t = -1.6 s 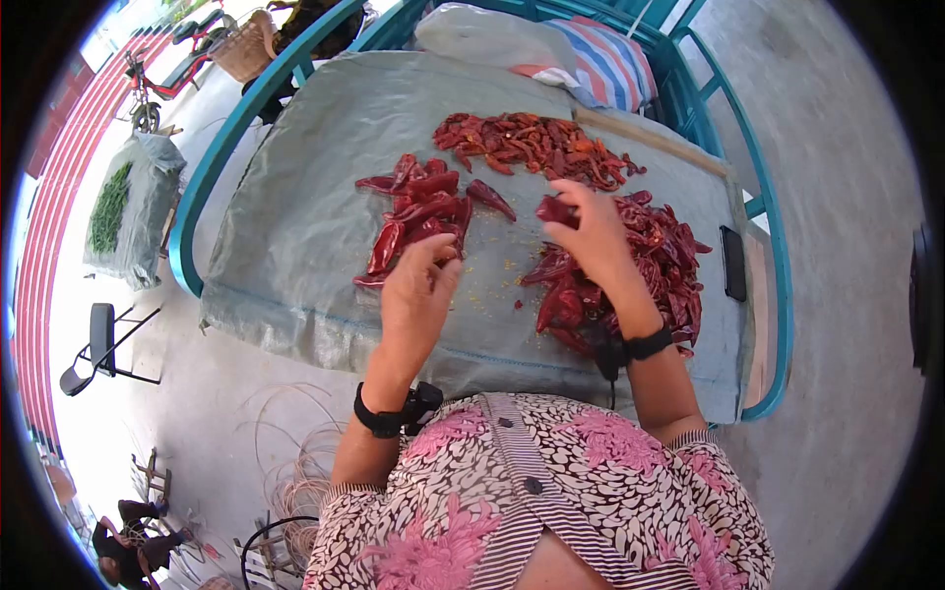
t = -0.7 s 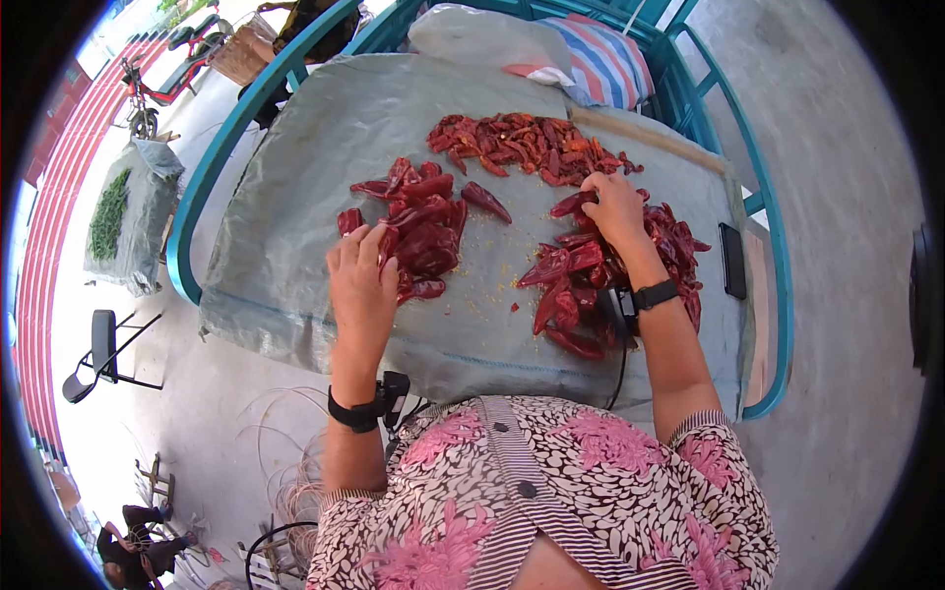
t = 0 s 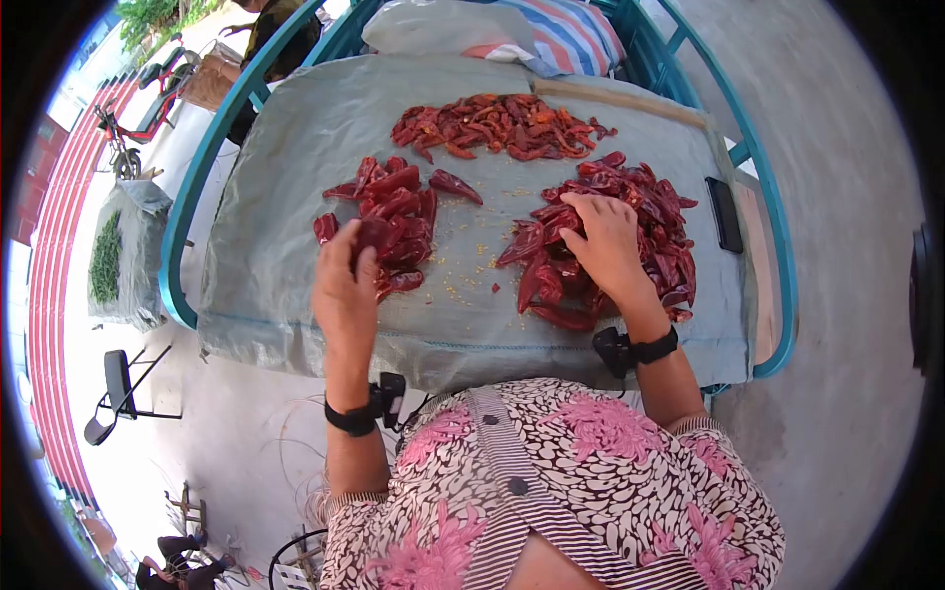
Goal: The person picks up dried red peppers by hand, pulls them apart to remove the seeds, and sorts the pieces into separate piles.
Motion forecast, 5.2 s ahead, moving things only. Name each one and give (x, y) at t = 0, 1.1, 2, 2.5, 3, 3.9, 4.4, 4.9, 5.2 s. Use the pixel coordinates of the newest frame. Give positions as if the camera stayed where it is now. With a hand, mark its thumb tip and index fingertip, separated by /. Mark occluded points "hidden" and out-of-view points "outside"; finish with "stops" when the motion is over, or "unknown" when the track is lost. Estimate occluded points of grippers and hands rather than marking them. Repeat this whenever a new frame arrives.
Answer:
dried red pepper: (561, 223) (413, 262) hidden hidden hidden hidden hidden hidden hidden
dried red pepper: hidden (524, 250) (403, 235) hidden hidden hidden hidden hidden hidden
short dried red pepper: hidden hidden (543, 226) (541, 229) (429, 239) (460, 230) (460, 230) (460, 230) hidden
long dried red pepper: hidden hidden hidden hidden hidden (545, 212) (502, 261) (437, 229) (444, 232)
dried red pepper: hidden hidden hidden hidden hidden hidden hidden (581, 213) (546, 219)
left hand: (369, 252)/(354, 220) (407, 287)/(400, 252) (406, 253)/(392, 215) (490, 269)/(480, 227) (439, 253)/(414, 214) (438, 258)/(426, 219) (486, 277)/(488, 250) (417, 253)/(407, 220) (483, 267)/(473, 230)
right hand: (565, 230)/(567, 199) (551, 243)/(536, 228) (568, 231)/(559, 205) (537, 236)/(541, 211) (541, 237)/(531, 220) (559, 216)/(553, 204) (502, 273)/(494, 252) (582, 219)/(581, 197) (539, 231)/(541, 209)

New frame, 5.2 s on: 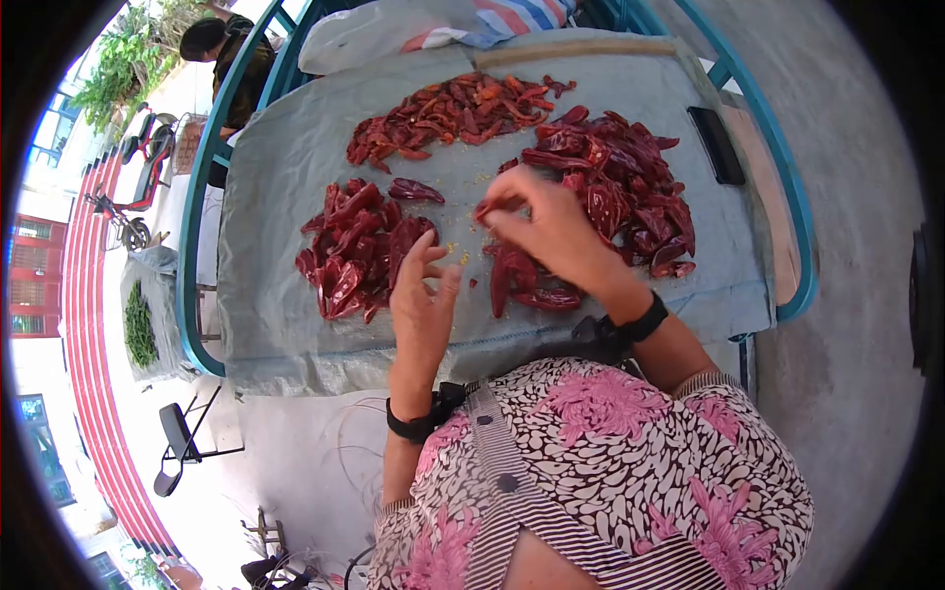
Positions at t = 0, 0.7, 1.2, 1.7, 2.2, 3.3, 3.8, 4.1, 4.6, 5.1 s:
dried red pepper: (496, 208) (416, 235) hidden hidden hidden hidden hidden hidden hidden hidden
pointed dried red pepper: hidden (506, 232) (416, 240) (412, 236) hidden hidden hidden hidden hidden hidden
dried red pepper: hidden hidden (509, 239) (488, 218) (424, 264) hidden hidden hidden hidden hidden
slender dried red pepper: hidden hidden hidden hidden hidden (515, 287) (453, 239) (448, 249) hidden hidden
dark dried red pepper: hidden hidden hidden hidden hidden (512, 237) (506, 236) (497, 236) (452, 246) (428, 228)
left hand: (450, 268)/(431, 235) (448, 279)/(440, 238) (415, 263)/(398, 237) (455, 272)/(426, 237) (434, 281)/(412, 250) (490, 282)/(490, 253) (451, 264)/(420, 231) (451, 259)/(434, 230) (463, 265)/(435, 228) (464, 276)/(456, 247)
right hand: (492, 222)/(489, 199) (534, 248)/(527, 222) (502, 254)/(492, 223) (476, 230)/(477, 221) (507, 260)/(497, 240) (547, 299)/(533, 283) (523, 245)/(507, 221) (509, 241)/(491, 223) (496, 256)/(486, 225) (537, 248)/(532, 226)

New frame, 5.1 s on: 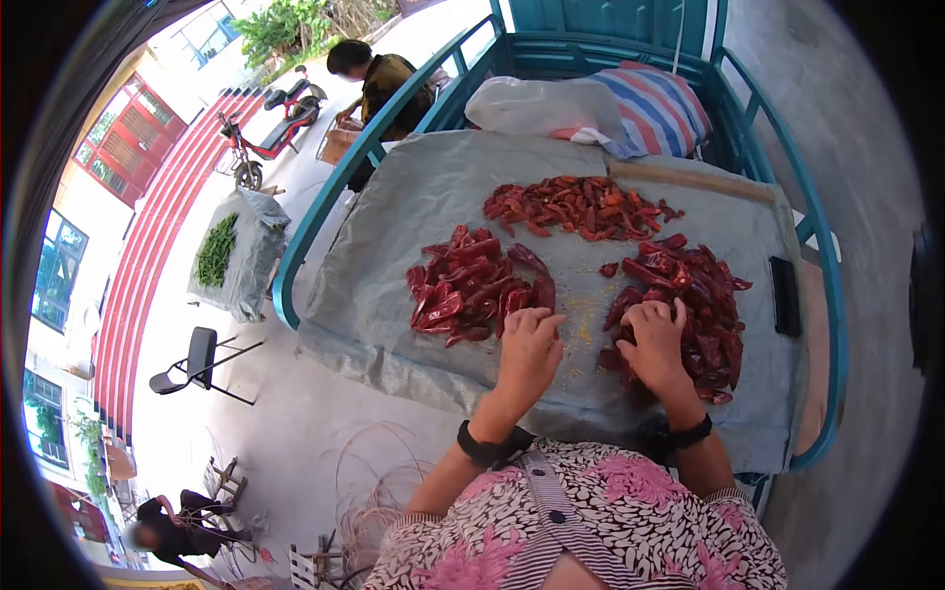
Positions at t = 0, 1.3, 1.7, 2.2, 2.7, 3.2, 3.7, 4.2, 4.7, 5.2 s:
slender dried red pepper: hidden (625, 334) (584, 287) (581, 256) stops
dark dried red pepper: hidden hidden (613, 357) (613, 341) (569, 292) hidden hidden hidden hidden hidden
tapered dried red pepper: hidden (620, 299) (620, 299) (620, 299) (610, 305) (596, 335) (592, 326) (589, 299) (573, 308) hidden
flat dried red pepper: hidden hidden hidden hidden hidden hidden (639, 273) (612, 327) (602, 339) (602, 339)
dried red pepper: hidden hidden hidden hidden hidden hidden hidden (641, 255) (642, 259) (599, 308)
left hand: (557, 343)/(561, 317) (611, 349)/(620, 318) (567, 306)/(567, 287) (604, 345)/(608, 317) (554, 302)/(559, 279) (599, 344)/(600, 309) (594, 351)/(599, 335) (596, 315)/(583, 284) (579, 321)/(567, 291) (588, 334)/(595, 297)
right hand: (622, 344)/(625, 324) (635, 354)/(638, 330) (620, 369)/(624, 338) (611, 351)/(613, 323) (631, 312)/(623, 287) (618, 323)/(613, 312) (648, 289)/(651, 268) (600, 328)/(604, 312) (655, 274)/(655, 254) (613, 313)/(609, 294)

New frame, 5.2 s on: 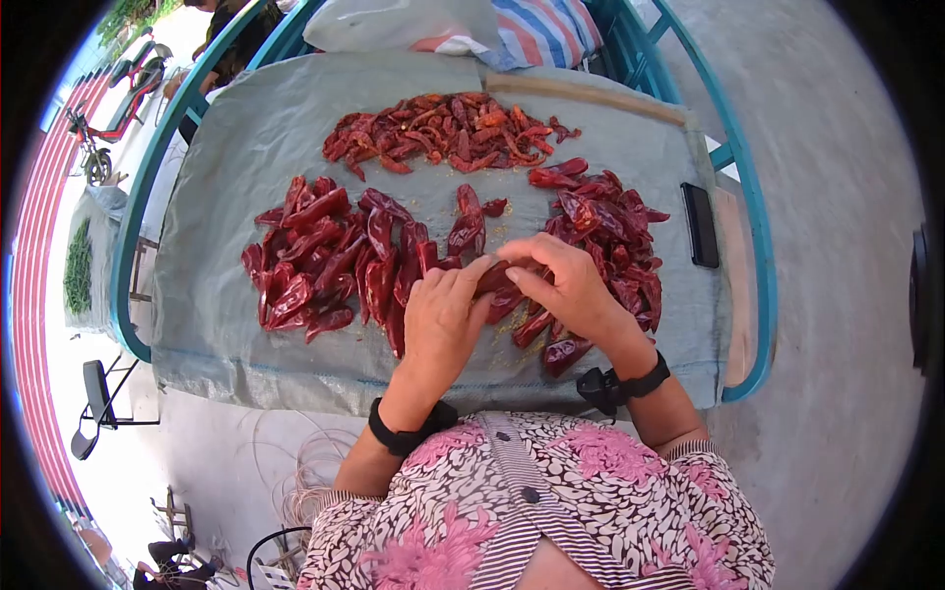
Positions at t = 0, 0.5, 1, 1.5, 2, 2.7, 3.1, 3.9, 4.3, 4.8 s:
dried red pepper: (499, 274) (470, 267) hidden hidden hidden hidden hidden hidden hidden hidden
dried red pepper: (551, 178) (544, 178) (528, 191) (466, 256) (481, 265) (478, 275) hidden hidden hidden hidden
dried red pepper: hidden hidden hidden hidden hidden (581, 217) (510, 293) hidden hidden hidden
broad dried red pepper: hidden hidden hidden hidden hidden hidden hidden (543, 225) (466, 270) (448, 272)
dried red pepper: hidden hidden hidden hidden hidden hidden hidden hidden (579, 270) (599, 276)
left hand: (483, 300)/(488, 255) (475, 287)/(458, 248) (478, 294)/(470, 261) (468, 278)/(455, 247) (473, 292)/(466, 260) (456, 282)/(456, 252) (495, 308)/(504, 260) (488, 298)/(476, 252) (459, 286)/(446, 244) (507, 319)/(508, 279)
right hand: (515, 275)/(507, 251) (552, 194)/(547, 162) (529, 206)/(522, 186) (503, 318)/(477, 300) (504, 273)/(505, 232) (583, 227)/(586, 206) (527, 298)/(518, 292) (558, 246)/(559, 208) (570, 278)/(577, 239) (586, 281)/(586, 257)

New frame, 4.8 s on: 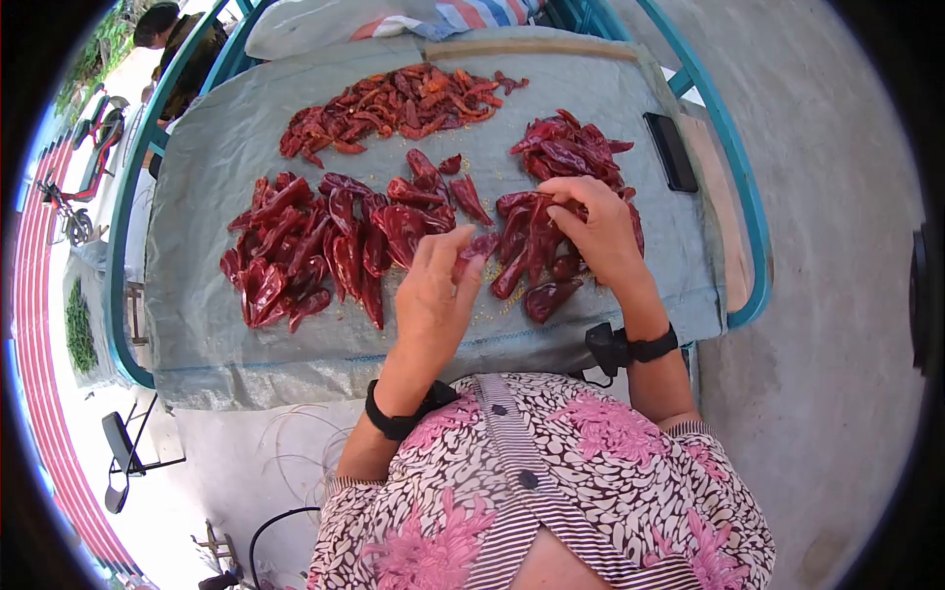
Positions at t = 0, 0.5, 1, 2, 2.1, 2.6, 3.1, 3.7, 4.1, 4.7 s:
dried red pepper: (564, 208) (418, 231) hidden hidden hidden hidden hidden hidden hidden hidden
long dried red pepper: hidden (517, 228) (494, 239) (483, 203) (464, 184) (455, 161) hidden hidden hidden hidden
slender dried red pepper: (511, 274) (511, 274) (511, 274) (511, 274) (511, 274) (510, 234) (467, 188) (481, 181) stops
long dried red pepper: hidden hidden hidden (526, 282) (526, 282) (526, 282) (526, 282) (511, 261) (458, 301) hidden
plump dark red pepper: (548, 299) (548, 299) (548, 299) (548, 299) (548, 299) (548, 299) (548, 299) (548, 299) (547, 295) (457, 253)
left hand: (475, 265)/(467, 224) (404, 247)/(393, 211) (473, 265)/(466, 226) (477, 211)/(467, 171) (459, 187)/(453, 147) (490, 238)/(487, 211) (457, 206)/(451, 167) (516, 293)/(515, 279) (464, 288)/(459, 250) (460, 260)/(449, 238)
right hand: (552, 215)/(546, 191) (536, 226)/(524, 202) (511, 234)/(508, 220) (512, 215)/(504, 186) (520, 234)/(508, 207) (521, 259)/(517, 233) (533, 269)/(530, 234) (569, 274)/(560, 254) (573, 304)/(559, 283) (563, 282)/(554, 258)

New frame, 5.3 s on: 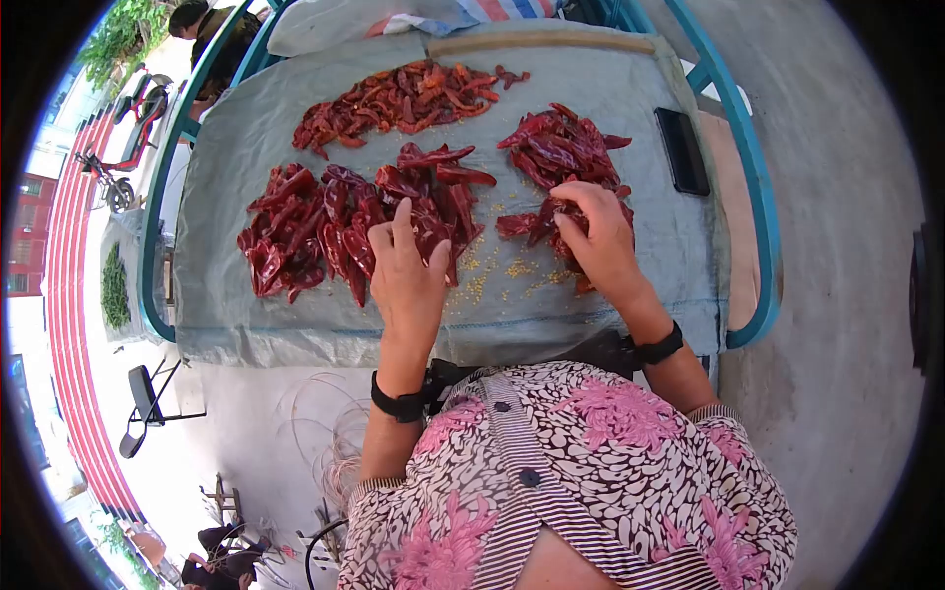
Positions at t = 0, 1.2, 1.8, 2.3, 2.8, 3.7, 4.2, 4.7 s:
dried red pepper: (570, 217) (537, 226) hidden hidden hidden hidden hidden hidden
broad dried red pepper: hidden hidden (576, 245) (542, 257) (491, 269) hidden hidden hidden
dark dried red pepper: hidden hidden hidden hidden (554, 226) (501, 232) (505, 228) (487, 266)
left hand: (439, 248)/(416, 206) (532, 242)/(528, 213) (517, 269)/(517, 241) (531, 266)/(530, 236) (479, 255)/(486, 233) (436, 220)/(433, 180) (490, 257)/(494, 227) (484, 255)/(483, 246)
right hand: (562, 219)/(559, 191) (560, 231)/(566, 209) (586, 263)/(581, 234) (566, 252)/(564, 229) (540, 234)/(546, 206) (501, 252)/(520, 234) (513, 251)/(533, 242) (509, 234)/(525, 225)

